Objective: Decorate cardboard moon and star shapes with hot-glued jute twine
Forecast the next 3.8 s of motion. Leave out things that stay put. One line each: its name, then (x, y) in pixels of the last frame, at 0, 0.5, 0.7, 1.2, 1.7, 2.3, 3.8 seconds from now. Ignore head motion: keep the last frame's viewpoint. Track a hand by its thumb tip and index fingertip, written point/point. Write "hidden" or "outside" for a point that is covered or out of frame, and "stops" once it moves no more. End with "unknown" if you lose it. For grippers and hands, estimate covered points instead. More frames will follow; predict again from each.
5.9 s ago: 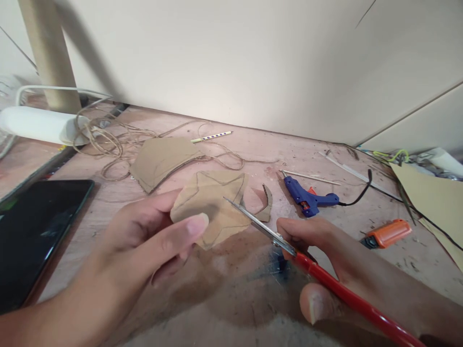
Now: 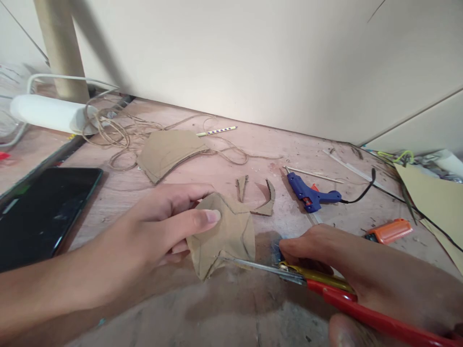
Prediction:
cardboard piece with drawn star: (223, 233) (211, 244) (207, 250) (213, 261) (216, 263) (219, 268) (208, 202)
red and yellow handled scissors: hidden hidden hidden (315, 303) (308, 304) hidden (318, 196)
left hand: (241, 217)/(216, 243) (230, 213)/(186, 230) (238, 219)/(188, 239) (235, 224)/(186, 248) (232, 217)/(194, 233) (238, 235)/(197, 260) (218, 181)/(181, 211)

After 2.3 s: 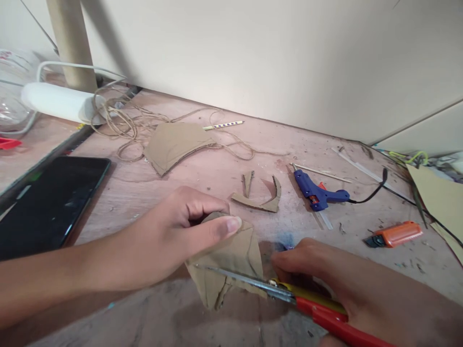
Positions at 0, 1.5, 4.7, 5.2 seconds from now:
cardboard piece with drawn star: (226, 260) (216, 195) (199, 184) (204, 189)
red and yellow handled scissors: hidden (326, 194) hidden (291, 244)
left hand: (246, 229)/(204, 252) (226, 175)/(188, 203) (225, 183)/(213, 222) (231, 193)/(220, 235)

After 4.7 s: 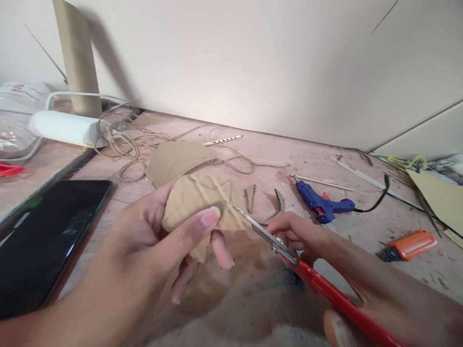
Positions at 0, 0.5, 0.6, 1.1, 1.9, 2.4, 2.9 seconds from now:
cardboard piece with drawn star: (203, 206) (208, 210) (207, 210) (208, 211) (210, 208) (212, 214) (215, 218)
red and yellow handled scissors: hidden (303, 268) (303, 269) (304, 274) (304, 274) (306, 277) (305, 280)
left hand: (230, 204)/(218, 246) (236, 214)/(227, 260) (235, 213)/(225, 259) (237, 215)/(225, 263) (228, 222)/(221, 257) (244, 229)/(222, 290) (234, 231)/(225, 290)

